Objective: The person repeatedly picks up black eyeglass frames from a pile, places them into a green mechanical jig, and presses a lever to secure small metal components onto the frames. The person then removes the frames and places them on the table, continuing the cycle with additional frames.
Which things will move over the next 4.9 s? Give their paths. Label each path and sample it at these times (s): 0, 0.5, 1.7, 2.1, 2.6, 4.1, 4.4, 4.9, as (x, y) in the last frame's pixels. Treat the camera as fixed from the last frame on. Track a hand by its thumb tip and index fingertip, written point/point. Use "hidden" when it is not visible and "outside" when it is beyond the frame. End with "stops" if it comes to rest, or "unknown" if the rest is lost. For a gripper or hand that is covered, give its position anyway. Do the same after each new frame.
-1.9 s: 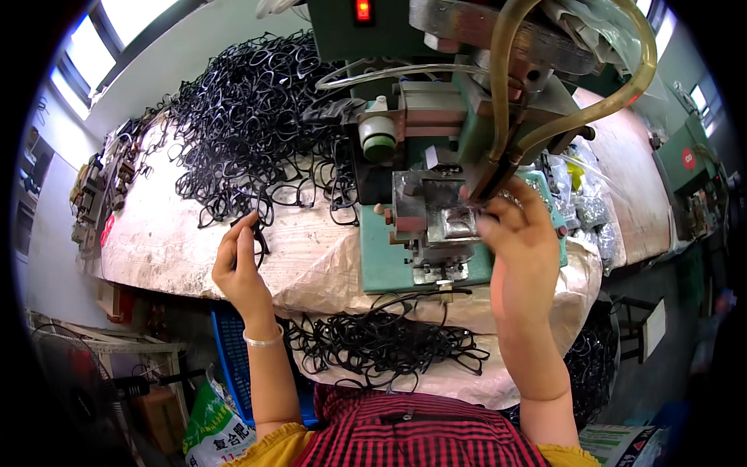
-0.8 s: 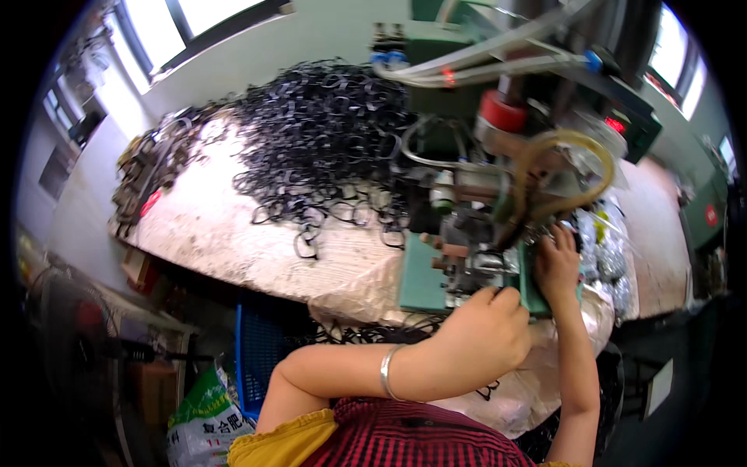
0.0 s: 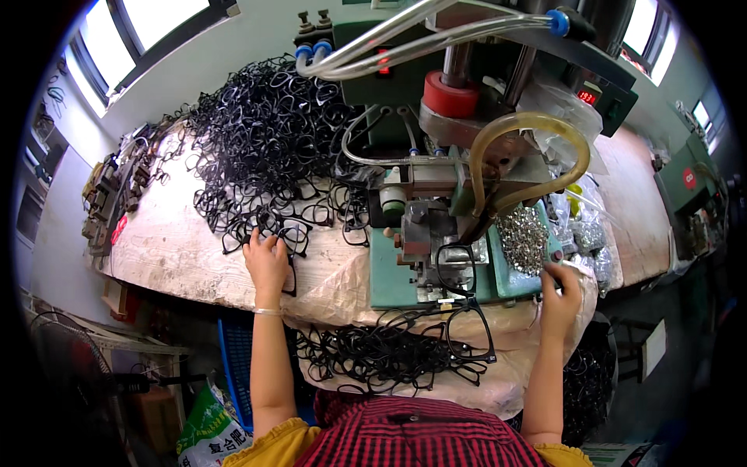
black eyeglass frame: (284, 257) (302, 240) (446, 299) (463, 294) (463, 294) hidden hidden hidden
black eyeglass frame: hidden hidden hidden hidden (254, 229) (457, 302) stops
left hand: (280, 242)/(276, 241) (301, 226)/(303, 229) (452, 309)/(472, 296) (241, 263)/(237, 256) (254, 242)/(252, 236) (469, 279)/(476, 297) (436, 305)/(451, 320) (282, 257)/(275, 250)
right hand: (546, 275)/(549, 267) (480, 231)/(494, 202) (498, 215)/(501, 214) (540, 238)/(539, 232) (546, 272)/(548, 265) (515, 245)/(518, 240) (527, 232)/(529, 226) (517, 228)/(519, 220)

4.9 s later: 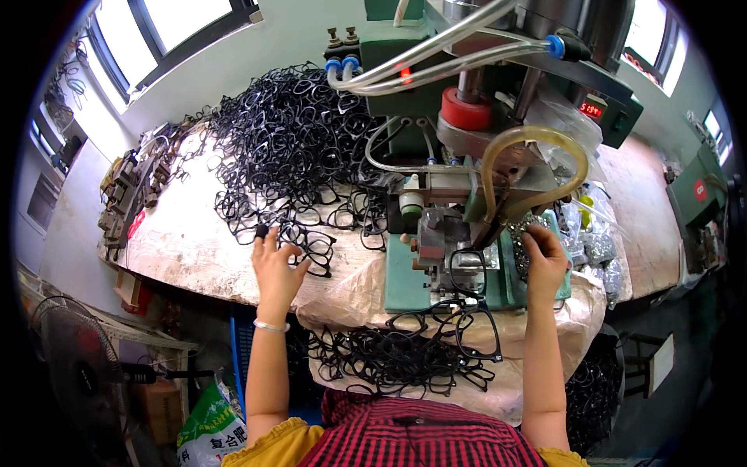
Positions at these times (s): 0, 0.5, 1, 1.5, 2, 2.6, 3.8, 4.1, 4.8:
black eyeglass frame: (474, 305) (474, 305) (461, 294) hidden hidden hidden hidden hidden hidden
black eyeglass frame: hidden (295, 232) (339, 244) (469, 305) (471, 305) (471, 305) hidden hidden hidden
black eyeglass frame: hidden hidden hidden hidden hidden hidden (318, 222) (394, 309) (475, 306)
left hand: (301, 260)/(294, 253) (308, 225)/(310, 229) (356, 235)/(363, 226) (475, 316)/(484, 304) (448, 345)/(457, 330) (277, 236)/(272, 237) (327, 210)/(322, 213) (392, 301)/(395, 300) (429, 322)/(441, 313)
right hand: (527, 238)/(530, 231) (533, 275)/(536, 264) (483, 246)/(501, 215) (568, 243)/(575, 227) (534, 263)/(537, 261) (549, 268)/(552, 262) (507, 282)/(521, 246) (532, 275)/(542, 272) (531, 256)/(535, 252)

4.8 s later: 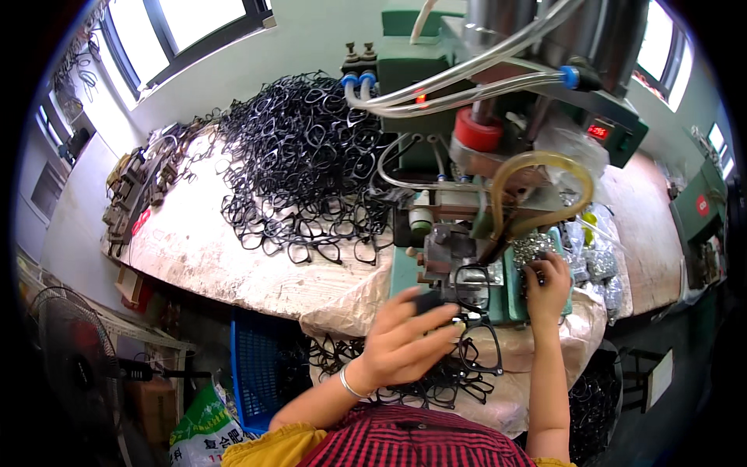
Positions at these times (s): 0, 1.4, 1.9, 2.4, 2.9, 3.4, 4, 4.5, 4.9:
black eyeglass frame: hidden (341, 252) (435, 295) (478, 316) (475, 317) (475, 317) (475, 317) hidden hidden
black eyeglass frame: hidden hidden hidden hidden hidden (309, 233) (332, 246) (457, 303) (470, 314)
left hand: (432, 332)/(444, 323) (326, 249)/(330, 243) (444, 297)/(458, 285) (465, 325)/(480, 317) (283, 237)/(279, 233) (322, 225)/(313, 231) (330, 251)/(335, 239) (465, 326)/(483, 320) (463, 330)/(485, 316)
right hand: (533, 268)/(537, 265) (490, 258)/(509, 233) (500, 279)/(508, 245) (517, 244)/(521, 240) (556, 257)/(557, 253) (568, 296)/(571, 291) (488, 257)/(504, 232) (522, 269)/(528, 254) (522, 265)/(524, 258)

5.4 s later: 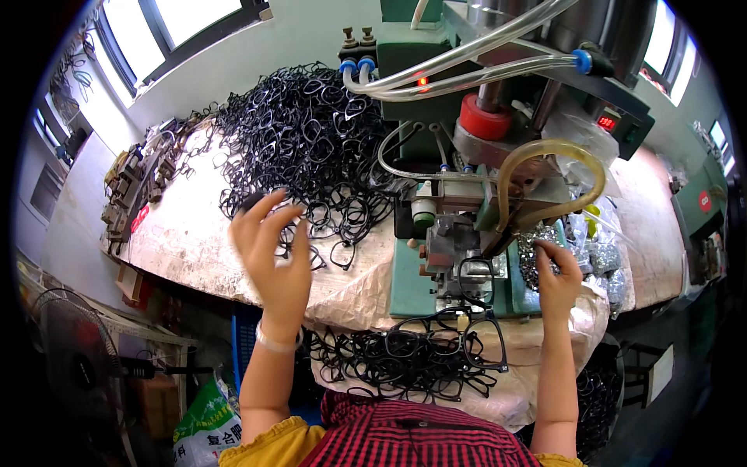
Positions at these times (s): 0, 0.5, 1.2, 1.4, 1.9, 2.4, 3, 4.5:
black eyeglass frame: (481, 313) (481, 313) (460, 303) hidden hidden hidden hidden hidden
black eyeglass frame: hidden (313, 197) (342, 239) (365, 253) (480, 311) (485, 314) (485, 314) hidden
black eyeglass frame: hidden hidden hidden hidden hidden hidden (321, 250) (480, 313)
left hand: (306, 227)/(298, 211) (327, 209)/(309, 194) (372, 234)/(380, 219) (437, 257)/(444, 246) (478, 324)/(495, 311) (318, 222)/(315, 213) (329, 229)/(326, 227) (452, 330)/(467, 318)
right hand: (540, 253)/(541, 245) (566, 296)/(569, 290) (491, 251)/(509, 221) (494, 263)/(510, 228) (540, 263)/(545, 260) (558, 261)/(558, 250) (559, 304)/(563, 297) (558, 262)/(559, 257)

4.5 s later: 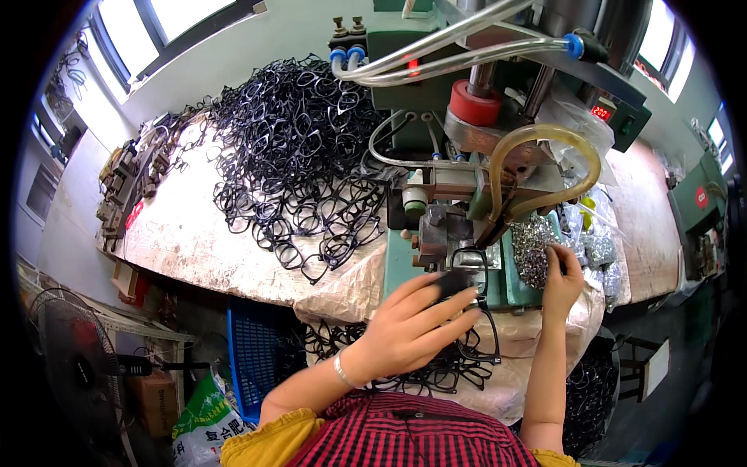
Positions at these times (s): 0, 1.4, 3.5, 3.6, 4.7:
black eyeglass frame: hidden (319, 249) (461, 306) (461, 306) hidden
black eyeglass frame: hidden hidden (313, 210) (317, 213) (473, 304)
left hand: (445, 322)/(461, 310) (329, 243)/(326, 245) (318, 206)/(316, 207) (321, 208)/(318, 209) (459, 317)/(481, 307)
right hand: (552, 254)/(553, 249) (489, 244)/(512, 216) (520, 263)/(528, 253) (506, 250)/(515, 238) (532, 258)/(536, 255)

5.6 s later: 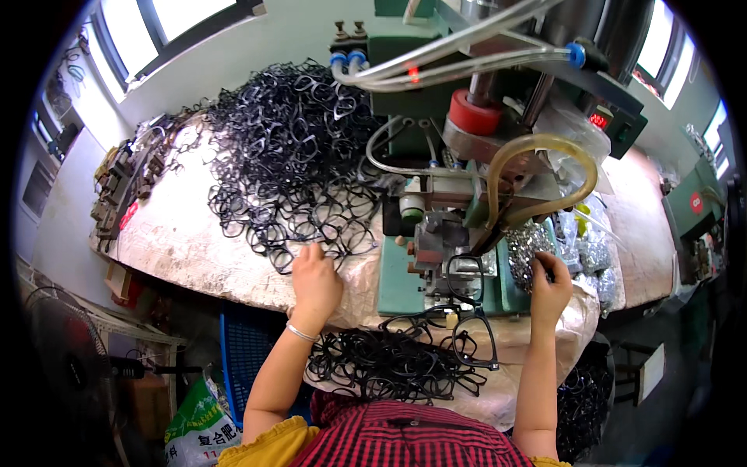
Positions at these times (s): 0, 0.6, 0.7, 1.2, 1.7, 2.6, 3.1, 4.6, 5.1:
black eyeglass frame: (315, 243) (332, 258) (336, 258) (464, 305) (463, 312) (463, 312) (463, 312) hidden hidden
black eyeglass frame: hidden hidden hidden hidden hidden (325, 230) (350, 265) (468, 312) (468, 312)
bunch of black eyeglass frames: (392, 362) (392, 362) (392, 362) (392, 362) (392, 362) (392, 362) (392, 362) (318, 365) hidden
left hand: (332, 273)/(329, 271) (344, 252)/(345, 258) (358, 254)/(353, 260) (491, 366)/(480, 351) (382, 333)/(375, 323) (332, 218)/(334, 219) (328, 234)/(345, 244) (338, 402)/(330, 395) (344, 238)/(346, 228)
right hand: (538, 264)/(540, 256) (485, 253)/(501, 231) (485, 253)/(505, 227) (524, 261)/(531, 249) (559, 272)/(558, 263) (527, 290)/(530, 280) (482, 252)/(500, 225) (529, 249)/(529, 242) (541, 296)/(544, 289)

